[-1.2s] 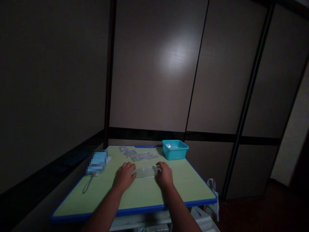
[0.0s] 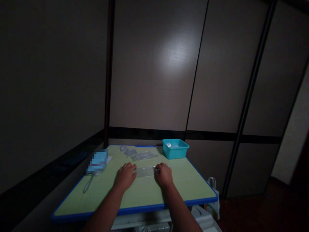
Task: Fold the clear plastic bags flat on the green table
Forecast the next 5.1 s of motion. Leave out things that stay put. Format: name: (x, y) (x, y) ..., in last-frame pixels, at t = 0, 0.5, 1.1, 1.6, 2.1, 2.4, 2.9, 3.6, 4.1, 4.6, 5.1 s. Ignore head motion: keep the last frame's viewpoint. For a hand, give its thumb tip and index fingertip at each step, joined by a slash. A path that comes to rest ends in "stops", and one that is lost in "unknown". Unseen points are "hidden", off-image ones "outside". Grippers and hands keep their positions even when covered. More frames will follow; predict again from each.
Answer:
left hand: (135, 173)/(136, 171) (135, 173)/(135, 171) (135, 173)/(135, 171) (135, 173)/(135, 171) (135, 173)/(136, 169) (136, 173)/(136, 171) (138, 174)/(139, 166) (138, 173)/(137, 164) (138, 172)/(136, 163) stops
right hand: (157, 171)/(156, 170) (157, 171)/(156, 170) (157, 171)/(156, 170) (158, 171)/(156, 170) (158, 171)/(156, 170) (158, 171)/(156, 170) (151, 169)/(151, 164) (140, 170)/(141, 164) (157, 171)/(160, 163) (140, 165)/(142, 157) (148, 166)/(151, 160)

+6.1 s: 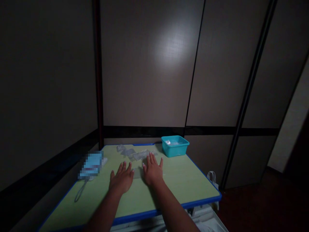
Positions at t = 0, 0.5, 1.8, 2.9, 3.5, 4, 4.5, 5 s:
left hand: (133, 171)/(131, 163) (130, 171)/(130, 163) (135, 171)/(135, 172) (139, 175)/(139, 166) (139, 176)/(139, 167) unknown
right hand: (145, 164)/(148, 156) (153, 167)/(156, 160) (157, 168)/(156, 169) (157, 169)/(154, 168) (152, 170)/(152, 159) (150, 170)/(151, 161) stops

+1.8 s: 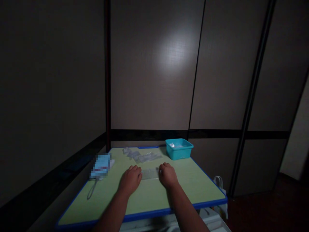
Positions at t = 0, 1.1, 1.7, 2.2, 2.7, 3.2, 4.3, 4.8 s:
right hand: (162, 171)/(161, 171) (162, 171)/(159, 171) (157, 172)/(157, 161) (156, 172)/(156, 164) stops

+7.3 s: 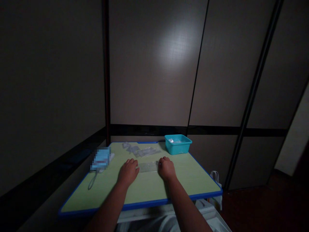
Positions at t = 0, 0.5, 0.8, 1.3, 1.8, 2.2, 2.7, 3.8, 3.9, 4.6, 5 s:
left hand: (138, 168)/(137, 167) (138, 168)/(138, 167) (138, 169)/(138, 167) (138, 169)/(138, 167) (139, 169)/(141, 167) (140, 169)/(140, 166) (138, 168)/(140, 165) (138, 168)/(137, 163) (138, 168)/(137, 163) (138, 166)/(131, 162) (137, 166)/(129, 162)

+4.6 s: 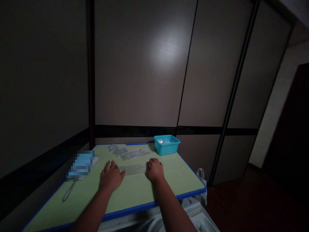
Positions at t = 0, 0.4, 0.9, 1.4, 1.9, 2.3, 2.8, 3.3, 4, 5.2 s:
left hand: (124, 170)/(117, 166) (123, 169)/(115, 166) (124, 169)/(122, 161) (125, 170)/(124, 165) (125, 170)/(122, 163) (127, 171)/(124, 165) (126, 171)/(124, 166) (126, 172)/(124, 166) (126, 172)/(124, 166) (125, 167)/(126, 164)
right hand: (148, 167)/(147, 164) (149, 167)/(147, 165) (149, 166)/(147, 164) (144, 168)/(145, 163) (144, 169)/(145, 164) (145, 169)/(146, 163) (146, 166)/(148, 158) stops

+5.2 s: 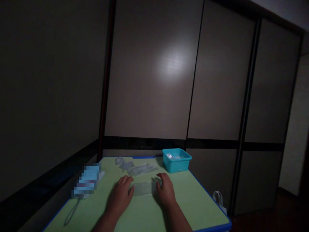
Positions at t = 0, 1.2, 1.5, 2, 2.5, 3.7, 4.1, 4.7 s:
left hand: (132, 187)/(133, 183) (135, 190)/(135, 184) (139, 196)/(140, 185) (134, 194)/(129, 184) (150, 194)/(146, 183) (151, 194)/(146, 183) unknown
right hand: (160, 183)/(157, 178) (150, 186)/(150, 178) (140, 193)/(138, 183) (156, 186)/(157, 179) (156, 187)/(157, 179) (160, 189)/(164, 188) (159, 190)/(160, 187) (159, 184)/(160, 185)

